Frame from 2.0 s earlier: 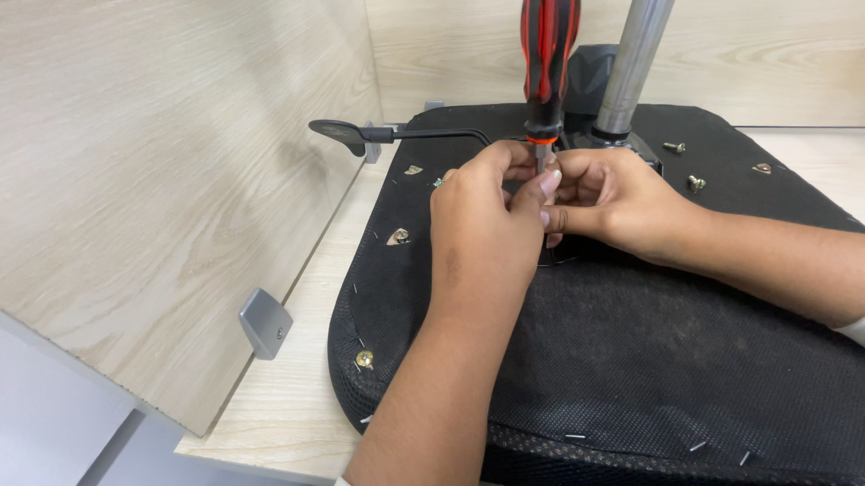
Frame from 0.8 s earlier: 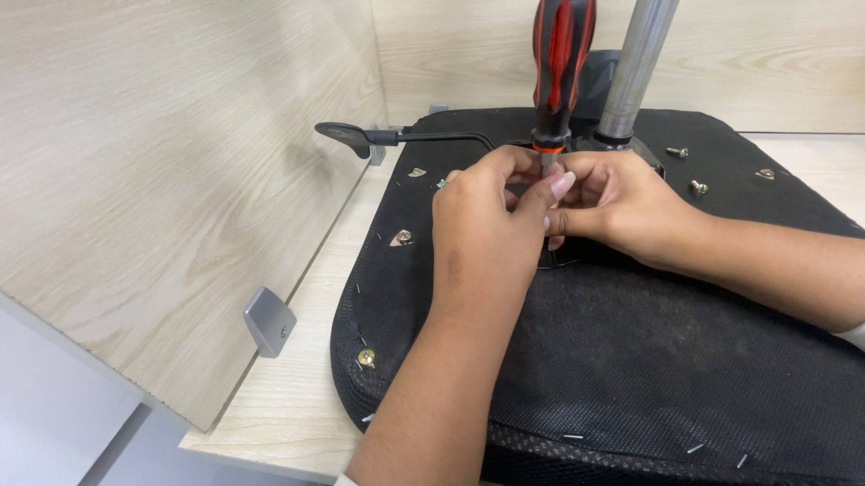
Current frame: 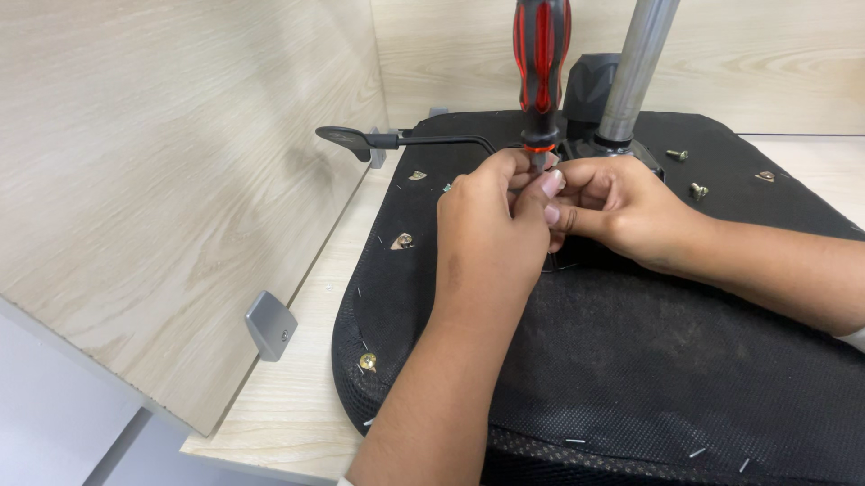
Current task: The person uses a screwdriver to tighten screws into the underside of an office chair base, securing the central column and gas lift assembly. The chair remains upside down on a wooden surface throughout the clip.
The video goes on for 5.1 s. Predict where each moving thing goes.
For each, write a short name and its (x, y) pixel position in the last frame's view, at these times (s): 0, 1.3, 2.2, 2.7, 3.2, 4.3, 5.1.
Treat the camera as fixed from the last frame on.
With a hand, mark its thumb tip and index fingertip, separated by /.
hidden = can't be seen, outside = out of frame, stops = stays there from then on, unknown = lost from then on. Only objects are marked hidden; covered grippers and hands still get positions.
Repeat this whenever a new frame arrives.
red and black screwdriver: (539, 119) (552, 114) (553, 109) (537, 108) (548, 106) (491, 121) (515, 194)
left hand: (560, 170)/(552, 163) (557, 176)/(543, 166) (553, 180)/(536, 173) (548, 177)/(529, 170) (564, 174)/(555, 166) (505, 176)/(494, 188) (498, 223)/(486, 233)
right hand: (544, 213)/(529, 210) (544, 215)/(530, 208) (537, 214)/(528, 208) (538, 217)/(526, 203) (543, 209)/(526, 211) (538, 270)/(534, 247) (542, 258)/(526, 249)

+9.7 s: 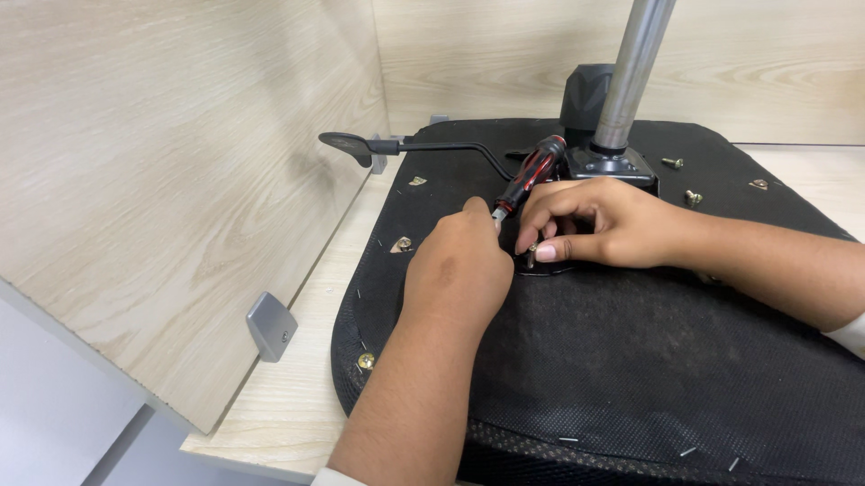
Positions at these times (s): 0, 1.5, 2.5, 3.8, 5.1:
red and black screwdriver: (511, 196) (523, 113) (529, 112) (533, 110) (543, 112)
left hand: (491, 230)/(482, 238) (555, 172)/(529, 168) (558, 176)/(530, 172) (553, 172)/(546, 158) (554, 176)/(536, 166)
right hand: (537, 261)/(520, 250) (536, 229)/(536, 224) (538, 224)/(524, 207) (535, 212)/(521, 211) (538, 210)/(527, 206)

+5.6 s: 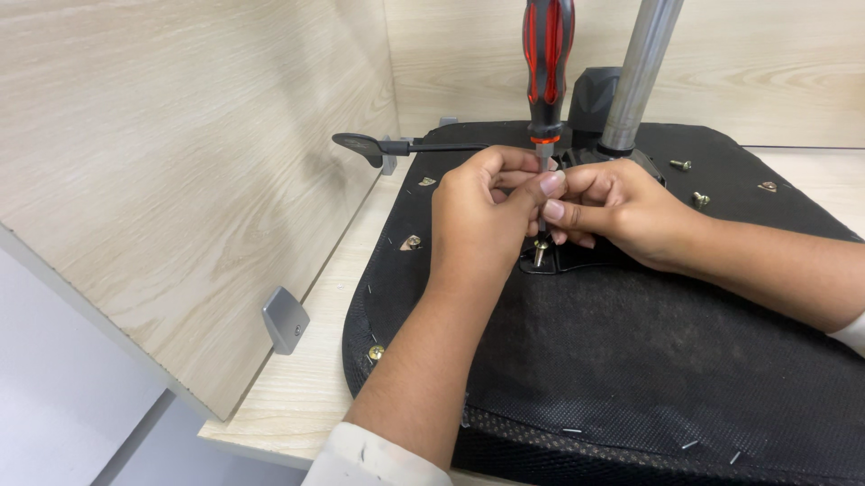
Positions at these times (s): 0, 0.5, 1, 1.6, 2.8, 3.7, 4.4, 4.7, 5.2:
red and black screwdriver: (546, 113) (555, 116) (542, 117) (554, 119) (554, 115) (543, 115) (501, 112) (503, 115) (530, 182)
left hand: (560, 173)/(543, 169) (569, 173)/(546, 163) (572, 171)/(558, 157) (569, 175)/(558, 162) (566, 174)/(556, 160) (562, 179)/(536, 170) (522, 160)/(527, 165) (507, 166)/(503, 179) (502, 219)/(497, 227)
right hand: (547, 208)/(532, 217) (543, 211)/(535, 210) (548, 207)/(534, 222) (546, 214)/(534, 202) (544, 215)/(536, 207) (539, 213)/(532, 217) (544, 242)/(531, 225) (538, 258)/(536, 240) (540, 257)/(538, 250)

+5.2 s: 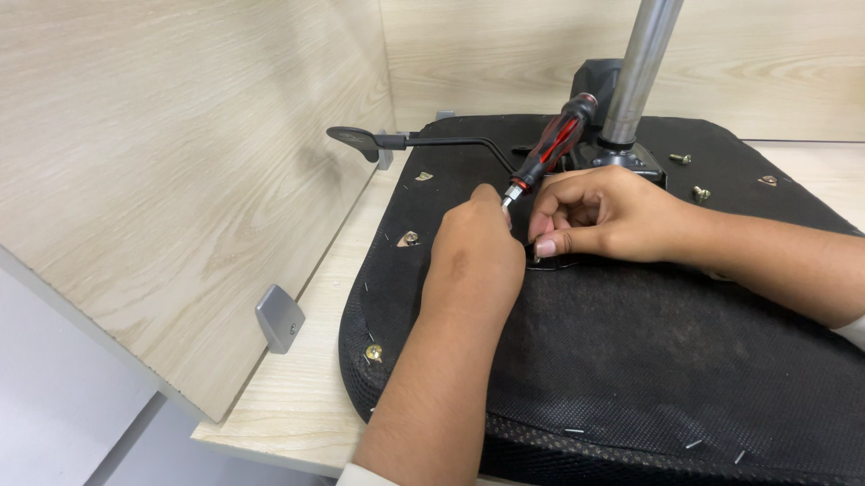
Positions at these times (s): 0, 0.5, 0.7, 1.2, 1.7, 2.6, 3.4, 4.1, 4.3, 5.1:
left hand: (500, 212)/(495, 221) (498, 232)/(494, 224) (502, 236)/(493, 227) (505, 236)/(492, 224) (504, 236)/(492, 228) (504, 242)/(492, 228) (512, 249)/(490, 231) (498, 235)/(491, 228) (506, 243)/(490, 227) (502, 235)/(492, 228)

